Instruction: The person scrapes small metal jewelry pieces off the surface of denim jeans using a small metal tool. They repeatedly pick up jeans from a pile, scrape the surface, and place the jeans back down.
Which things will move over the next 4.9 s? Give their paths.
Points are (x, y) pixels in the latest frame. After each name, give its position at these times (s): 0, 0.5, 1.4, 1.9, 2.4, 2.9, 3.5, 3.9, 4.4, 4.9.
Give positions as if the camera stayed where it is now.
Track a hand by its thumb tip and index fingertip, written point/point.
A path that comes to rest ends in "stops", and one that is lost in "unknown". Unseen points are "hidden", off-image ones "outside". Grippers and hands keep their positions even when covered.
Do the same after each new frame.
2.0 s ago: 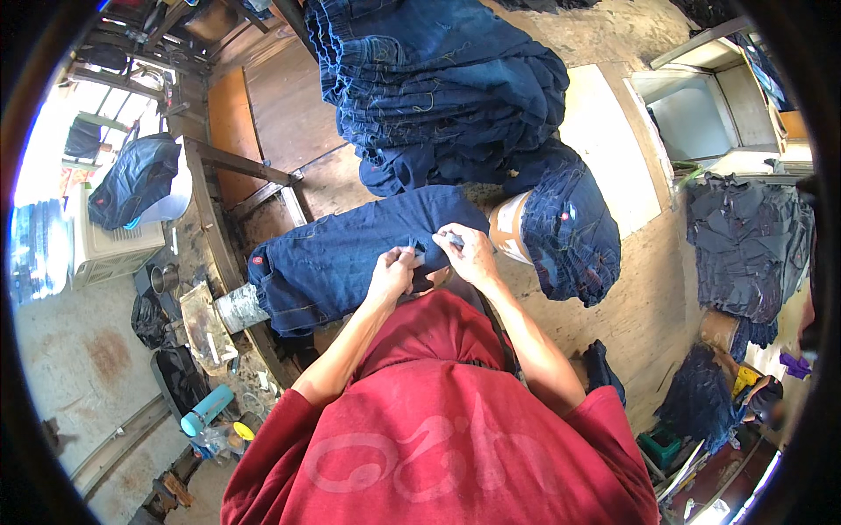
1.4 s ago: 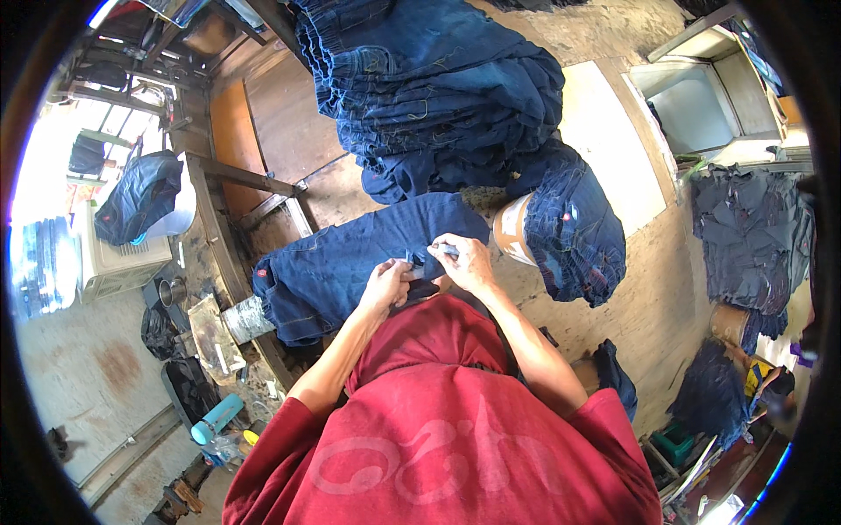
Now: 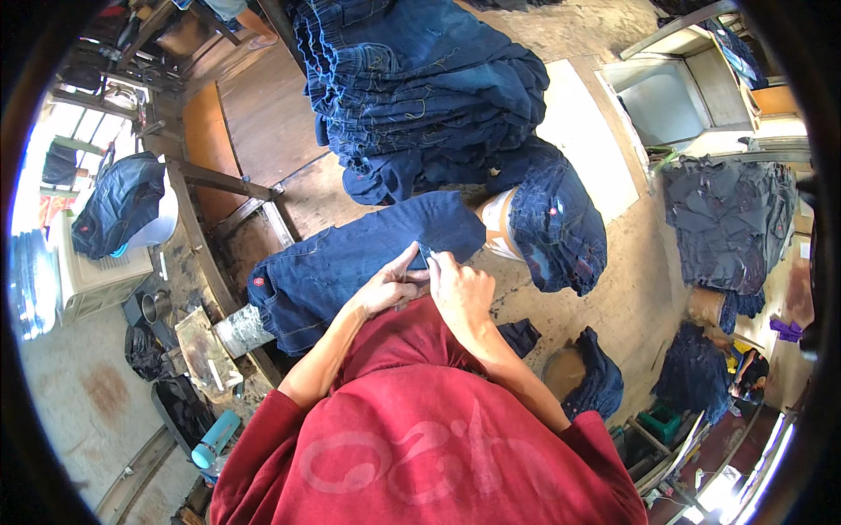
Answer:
blue denim jeans: (357, 265) (368, 258) (422, 231) (415, 222) (364, 272) (349, 272) (346, 266) (349, 264) stops
small blue-handled scraper: (431, 259) (497, 267) (535, 240) (442, 271) (418, 307) (373, 320) (340, 260) (352, 285) (348, 272) (350, 270)
left hand: (414, 293)/(411, 241) (330, 272)/(330, 245) (419, 293)/(405, 284) (374, 219)/(383, 213) (323, 352)/(321, 339) (354, 231)/(328, 202) (365, 197)/(345, 211) stops
right hand: (428, 269)/(434, 269) (480, 263)/(490, 261) (519, 229)/(522, 249) (419, 281)/(438, 265) (394, 314)/(411, 310) (363, 316)/(375, 308) (341, 265)/(339, 258) (352, 288)/(350, 285) (351, 283)/(348, 274) (353, 277)/(354, 280)

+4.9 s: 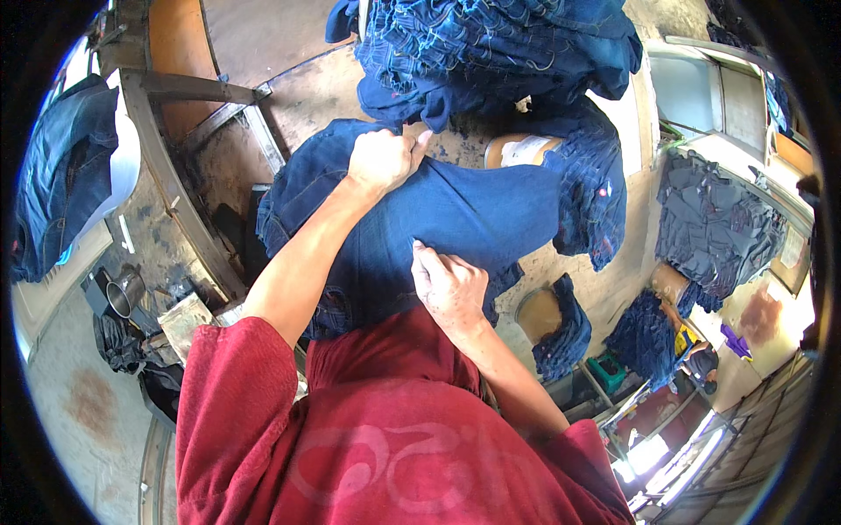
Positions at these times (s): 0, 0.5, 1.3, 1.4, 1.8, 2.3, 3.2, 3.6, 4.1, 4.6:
blue denim jeans: (405, 223) (405, 226) (407, 223) (407, 221) (404, 238) (403, 237) (414, 251) stops
small blue-handled scraper: (419, 247) (424, 257) (429, 249) (428, 249) (469, 247) (451, 231) (484, 259) (485, 262) (482, 257) (490, 254)
left hand: (429, 137)/(401, 157) (429, 138)/(401, 156) (428, 137)/(399, 155) (428, 137)/(400, 156) (419, 163)/(399, 155) (378, 262)/(372, 255) (421, 279)/(428, 289) (442, 283)/(440, 286) (435, 286)/(433, 289) (425, 305)/(427, 274)
right hand: (422, 256)/(425, 262) (426, 261)/(428, 266) (428, 253)/(432, 261) (427, 253)/(431, 260) (450, 251)/(458, 239) (448, 231)/(456, 230) (455, 259)/(458, 258) (455, 264)/(458, 262) (451, 265)/(455, 264) (474, 253)/(471, 253)

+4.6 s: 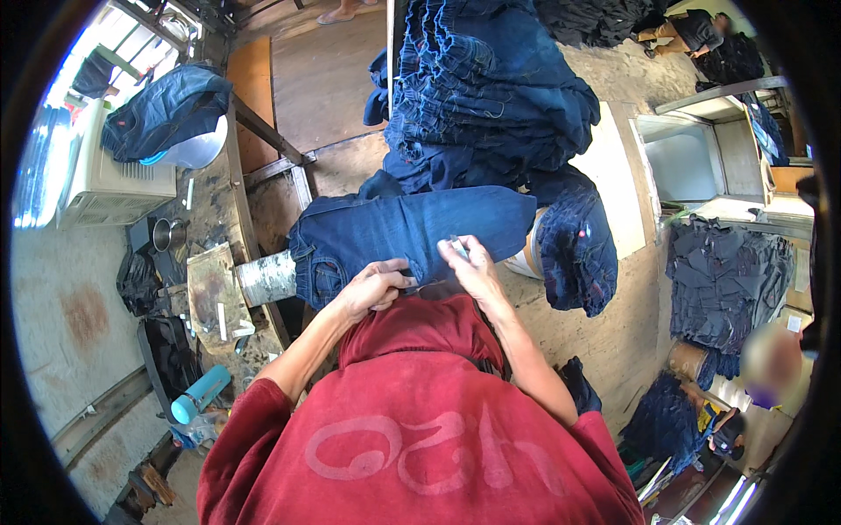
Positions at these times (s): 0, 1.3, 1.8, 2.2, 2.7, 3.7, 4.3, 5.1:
blue denim jeans: (401, 236) (403, 231) (405, 237) (403, 236) (410, 244) (643, 168) (552, 55) (559, 85)
small blue-handled scraper: (460, 248) (437, 258) (432, 279) (430, 263) (510, 232) (774, 271) (654, 186) (597, 273)
left hand: (403, 282)/(410, 266) (391, 295)/(406, 248) (383, 300)/(408, 246) (382, 306)/(400, 253) (334, 226)/(323, 214) (645, 116)/(627, 83) outside (452, 1)/outside
right hand: (446, 244)/(445, 250) (425, 260)/(441, 266) (429, 271)/(443, 276) (429, 262)/(445, 268) (500, 223)/(504, 239) (775, 242)/(771, 247) (645, 175)/(636, 180) (587, 287)/(597, 276)

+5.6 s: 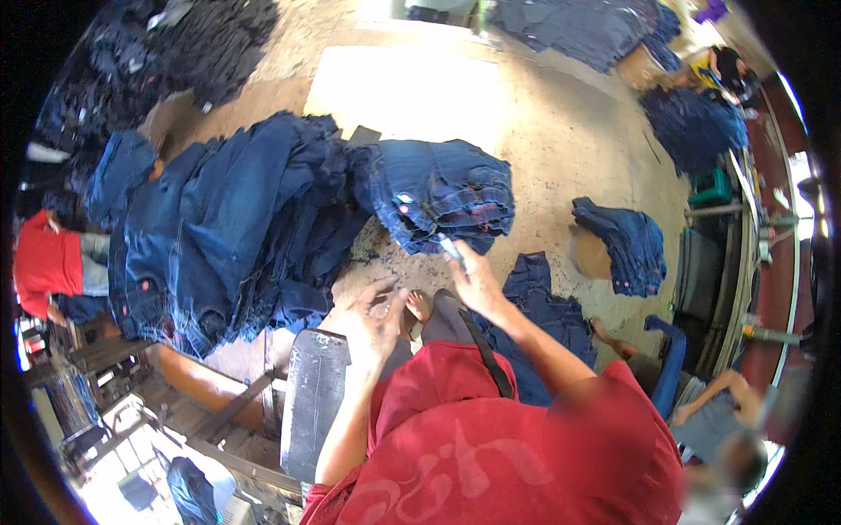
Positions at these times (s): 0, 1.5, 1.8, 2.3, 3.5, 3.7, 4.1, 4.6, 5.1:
small blue-handled scraper: (449, 248) (655, 171) (683, 135) (635, 99) (697, 155) (704, 165) (717, 184) (740, 149) (748, 159)
left hand: (399, 292)/(390, 278) (659, 165)/(659, 172) (685, 124)/(683, 129) (638, 98)/(635, 102) (693, 151)/(695, 156) (705, 186)/(708, 195) (715, 180)/(715, 186) (741, 150)/(739, 151) (749, 159)/(747, 158)
right hand: (449, 259)/(447, 250) (654, 177)/(645, 171) (682, 162)/(674, 161) (719, 164)/(712, 164) (742, 167)/(743, 165) (740, 162)/(740, 164) (738, 165)/(740, 169) (752, 170)/(750, 169) (750, 166)/(749, 171)

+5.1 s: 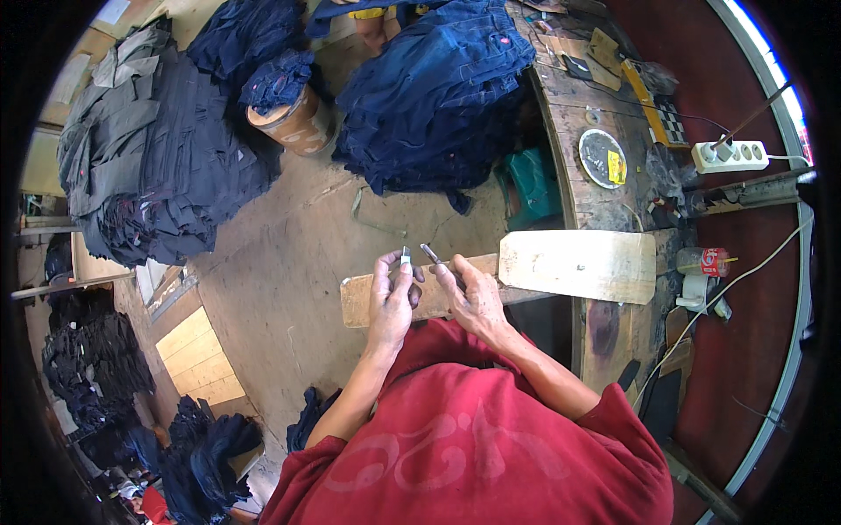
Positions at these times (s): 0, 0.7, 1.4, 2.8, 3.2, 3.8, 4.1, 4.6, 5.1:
small blue-handled scraper: (405, 261) (405, 276) (417, 272) (461, 246) (466, 250) (474, 241) stops
small metal pliers: (434, 259) (422, 272) (429, 277) (615, 162) (595, 174) (521, 217) (522, 221) stops
left hand: (408, 261)/(409, 254) (407, 275)/(407, 269) (415, 262)/(424, 267) (456, 233)/(466, 226) (461, 237)/(473, 228) (471, 230)/(474, 230) (479, 235)/(474, 237) stops
right hand: (436, 270)/(451, 280) (422, 285)/(440, 285) (428, 281)/(436, 283) (620, 172)/(622, 167) (624, 159)/(632, 144) (526, 232)/(528, 215) (527, 238)/(526, 217) (532, 243)/(528, 221) (534, 240)/(531, 220)

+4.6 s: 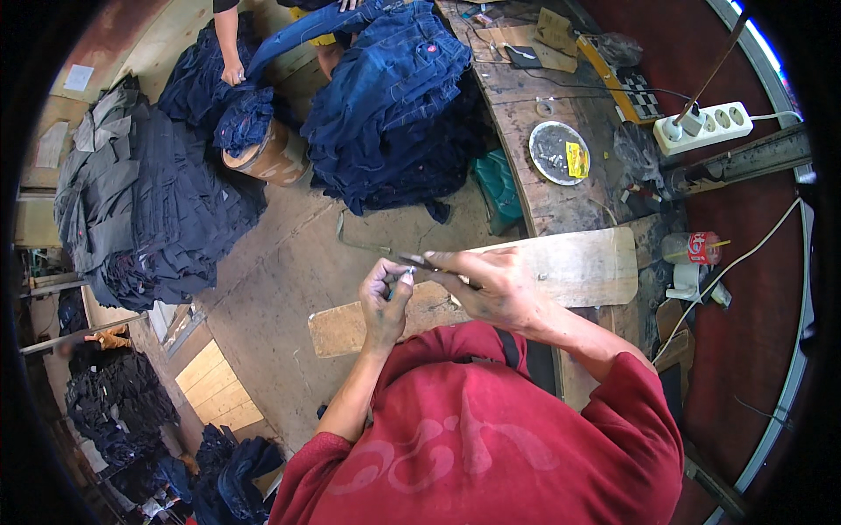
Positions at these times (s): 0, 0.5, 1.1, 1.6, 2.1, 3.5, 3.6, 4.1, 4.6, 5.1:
blue denim jeans: hidden hidden hidden (247, 472) (247, 472) (247, 472) (247, 472) (249, 465) (220, 498) (258, 519)
small blue-handled scraper: (406, 276) (404, 277) (391, 284) (347, 311) (252, 382) (225, 497) (227, 497) (225, 482) (211, 524) outside
small metal pliers: (423, 262) (430, 262) (561, 210) hidden hidden hidden hidden hidden hidden hidden
left hand: (409, 274)/(406, 276) (406, 275)/(404, 275) (378, 289)/(389, 281) (351, 317)/(355, 303) (228, 422)/(222, 414) outside outside outside outside outside
right hand: (441, 281)/(432, 259) (444, 276)/(437, 257) (561, 217)/(566, 211) (439, 253)/(439, 248) (257, 390)/(260, 390) (232, 502)/(231, 498) (234, 501)/(233, 497) (228, 486)/(224, 481) outside/(212, 524) outside

